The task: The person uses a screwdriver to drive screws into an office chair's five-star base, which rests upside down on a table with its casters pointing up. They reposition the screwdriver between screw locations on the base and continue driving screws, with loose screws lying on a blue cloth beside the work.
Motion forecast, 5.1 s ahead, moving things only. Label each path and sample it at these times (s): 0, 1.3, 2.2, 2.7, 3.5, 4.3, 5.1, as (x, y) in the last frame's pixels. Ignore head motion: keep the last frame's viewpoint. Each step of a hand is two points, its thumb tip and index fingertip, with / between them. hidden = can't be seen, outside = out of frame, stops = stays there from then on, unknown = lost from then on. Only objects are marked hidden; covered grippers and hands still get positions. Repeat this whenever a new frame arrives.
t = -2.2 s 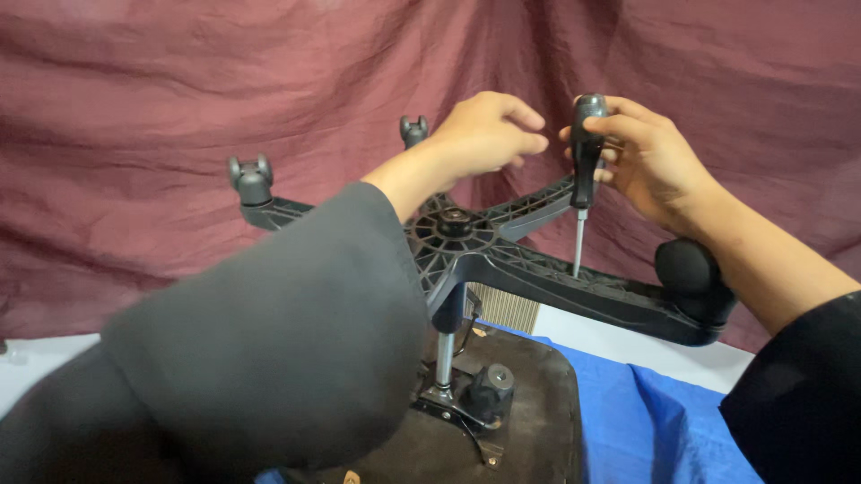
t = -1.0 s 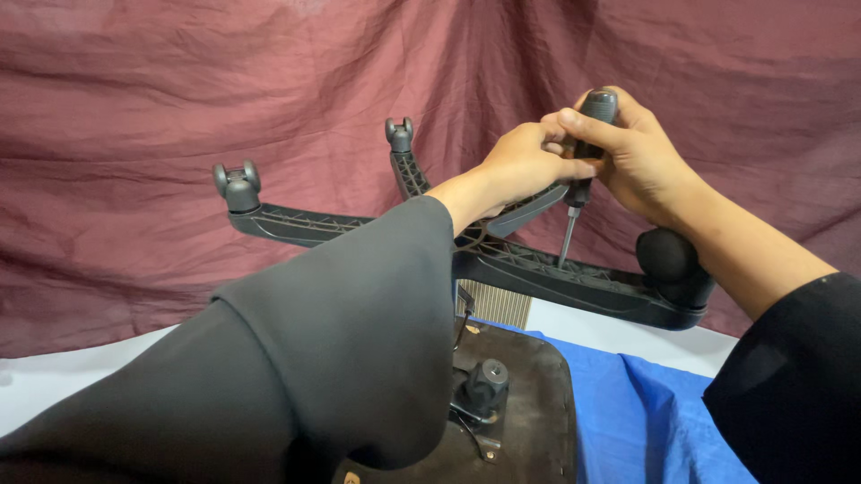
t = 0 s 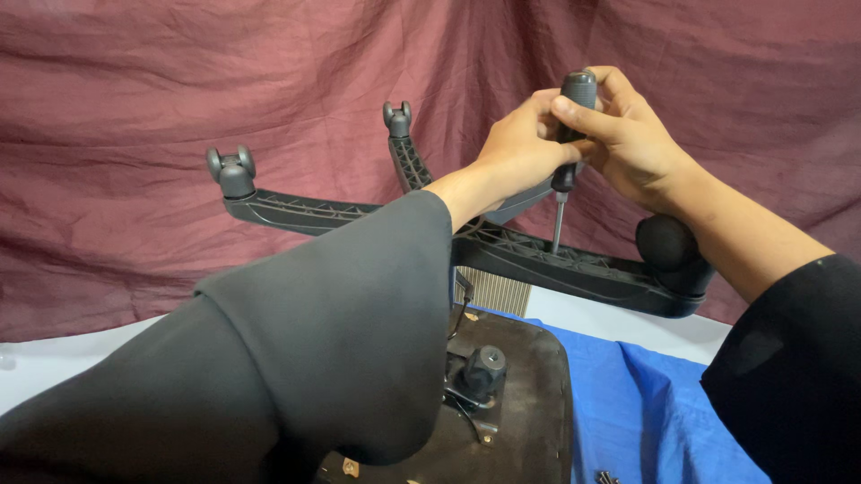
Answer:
left hand: (580, 147)/(567, 116) (566, 143)/(550, 117) (578, 146)/(554, 121) (575, 145)/(574, 130) (576, 139)/(563, 129) (573, 140)/(549, 127) (578, 143)/(542, 110)
right hand: (568, 95)/(565, 81) (588, 93)/(567, 73) (567, 107)/(568, 75) (565, 106)/(567, 75) (576, 97)/(564, 57) (593, 85)/(561, 78) (596, 94)/(570, 64)

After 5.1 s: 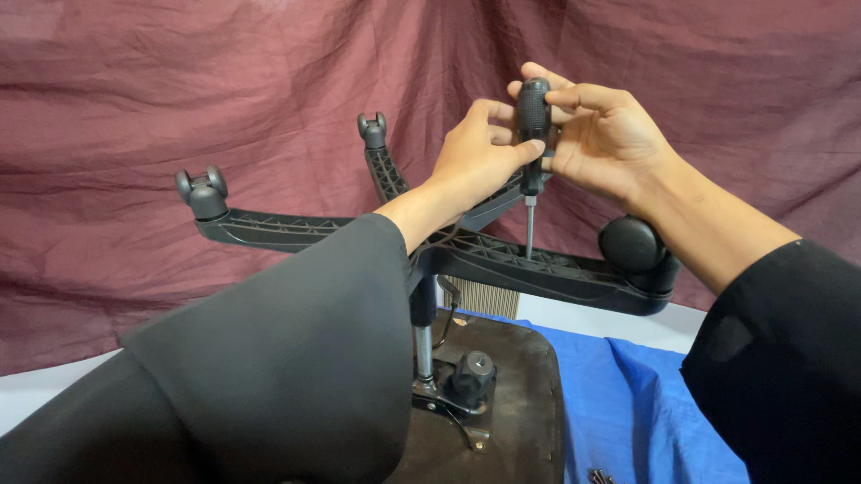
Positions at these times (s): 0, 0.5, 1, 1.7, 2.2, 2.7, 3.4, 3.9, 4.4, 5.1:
black-handled screwdriver: (531, 164) (542, 165) (540, 162) (531, 164) (527, 163) (525, 162) (525, 163) (528, 159) (476, 112) (462, 168)
left hand: (544, 145)/(509, 114) (552, 149)/(521, 109) (553, 133)/(534, 103) (551, 148)/(530, 123) (546, 149)/(539, 125) (550, 147)/(531, 117) (535, 153)/(528, 114) (545, 160)/(524, 120) (494, 103)/(472, 71) (477, 160)/(458, 124)
right hand: (556, 98)/(532, 69) (567, 71)/(510, 79) (548, 82)/(539, 88) (545, 92)/(533, 90) (544, 99)/(521, 97) (542, 104)/(526, 102) (533, 111)/(520, 103) (524, 119)/(517, 118) (501, 90)/(476, 72) (478, 139)/(457, 102)

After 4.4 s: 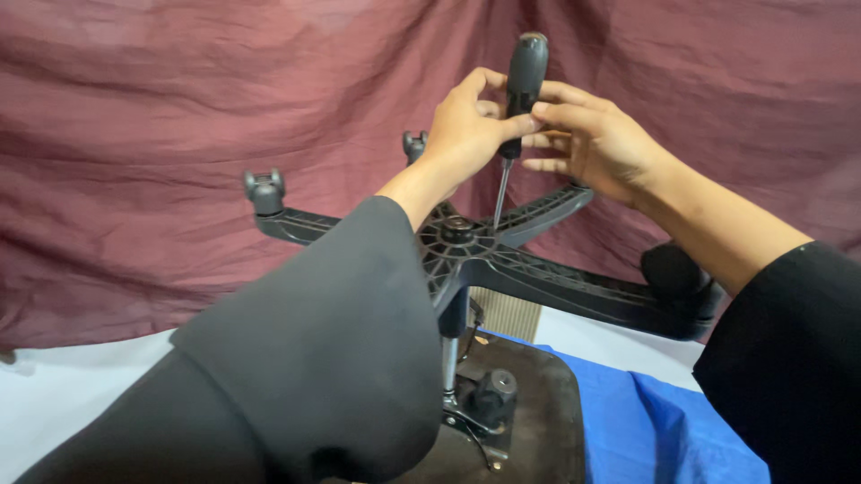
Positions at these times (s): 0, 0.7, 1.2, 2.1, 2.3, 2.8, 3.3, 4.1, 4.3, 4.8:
black-handled screwdriver: (514, 129) (494, 182) (491, 179) (497, 181) (501, 184) (488, 184) (482, 183) (476, 179) (484, 181) (486, 180)
left hand: (531, 122)/(511, 90) (509, 175)/(492, 139) (498, 182)/(476, 146) (514, 183)/(487, 159) (517, 183)/(483, 157) (505, 185)/(489, 173) (497, 176)/(487, 157) (492, 161)/(477, 124) (502, 164)/(488, 131) (509, 167)/(478, 116)
right hand: (541, 110)/(516, 92) (514, 155)/(494, 119) (509, 136)/(483, 134) (508, 144)/(500, 123) (503, 144)/(511, 133) (506, 136)/(479, 114) (493, 147)/(475, 117) (497, 140)/(481, 110) (492, 145)/(483, 115) (493, 142)/(487, 117)

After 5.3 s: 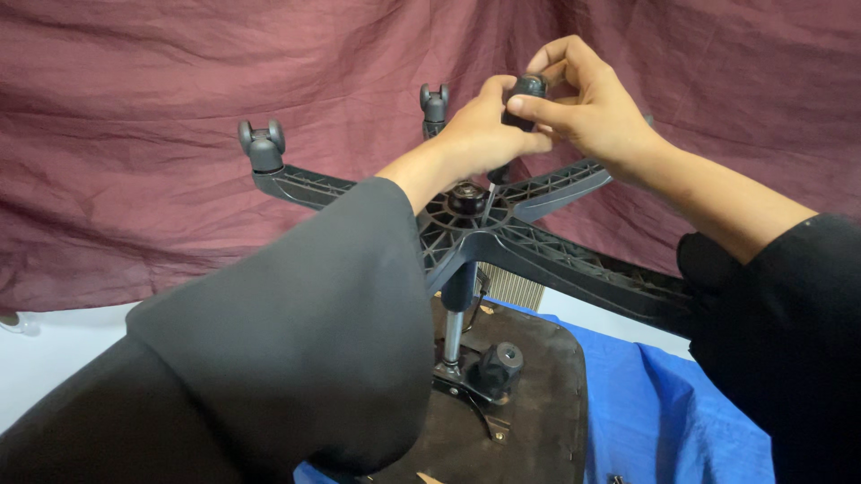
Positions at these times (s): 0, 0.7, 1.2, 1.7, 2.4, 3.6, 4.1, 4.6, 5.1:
left hand: (540, 136)/(514, 80) (525, 123)/(508, 81) (525, 125)/(514, 87) (519, 126)/(510, 90) (524, 140)/(497, 93) (519, 150)/(502, 93) (517, 161)/(497, 110) (516, 155)/(498, 105) (508, 159)/(489, 101)
right hand: (519, 101)/(529, 67) (521, 107)/(505, 66) (521, 106)/(504, 62) (523, 103)/(505, 58) (521, 92)/(523, 74) (525, 103)/(517, 85) (523, 101)/(506, 84) (521, 104)/(531, 80) (522, 110)/(510, 65)

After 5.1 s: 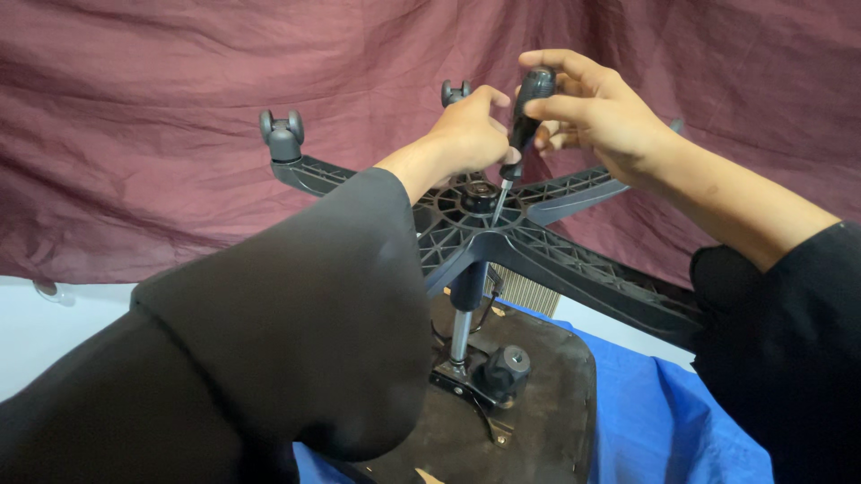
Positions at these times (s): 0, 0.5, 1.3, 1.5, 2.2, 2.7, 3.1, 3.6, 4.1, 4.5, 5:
left hand: (518, 160)/(502, 102) (523, 159)/(515, 106) (527, 155)/(514, 101) (531, 154)/(515, 98) (524, 157)/(515, 102) (530, 158)/(517, 109) (530, 154)/(517, 106) (527, 160)/(511, 105) (529, 160)/(521, 117) stops
right hand: (531, 111)/(522, 66) (532, 115)/(519, 68) (530, 123)/(524, 72) (540, 122)/(525, 67) (522, 119)/(518, 95) (530, 119)/(524, 74) stops

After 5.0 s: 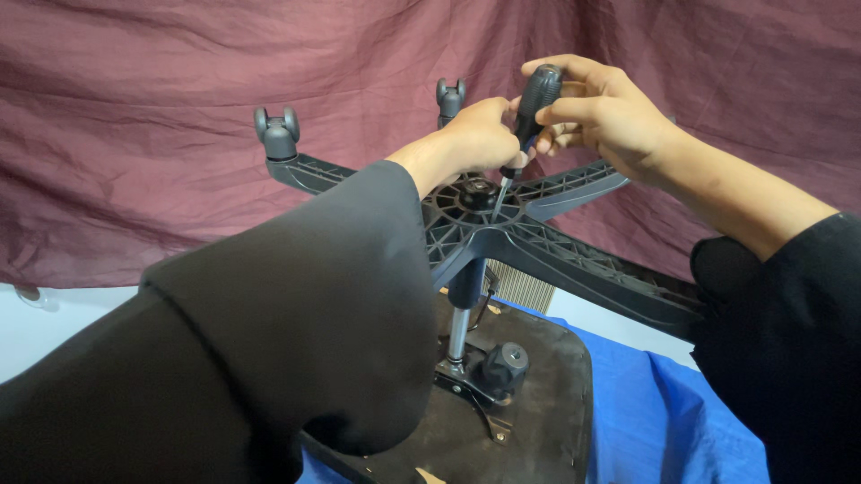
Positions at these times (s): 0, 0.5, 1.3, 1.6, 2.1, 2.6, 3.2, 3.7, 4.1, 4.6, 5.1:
left hand: (526, 165)/(520, 116) (527, 165)/(517, 119) (532, 167)/(513, 119) (529, 159)/(511, 106) (530, 157)/(510, 104) (525, 163)/(504, 98) (517, 159)/(513, 103) (523, 164)/(504, 94) (529, 164)/(518, 107) stops
right hand: (543, 116)/(525, 72) (536, 113)/(530, 78) (535, 114)/(531, 80) (541, 115)/(525, 82) (533, 114)/(526, 89) (531, 123)/(525, 95) (539, 120)/(523, 95) (534, 126)/(528, 102) (541, 118)/(528, 91) (534, 121)/(529, 99) (532, 117)/(532, 87)

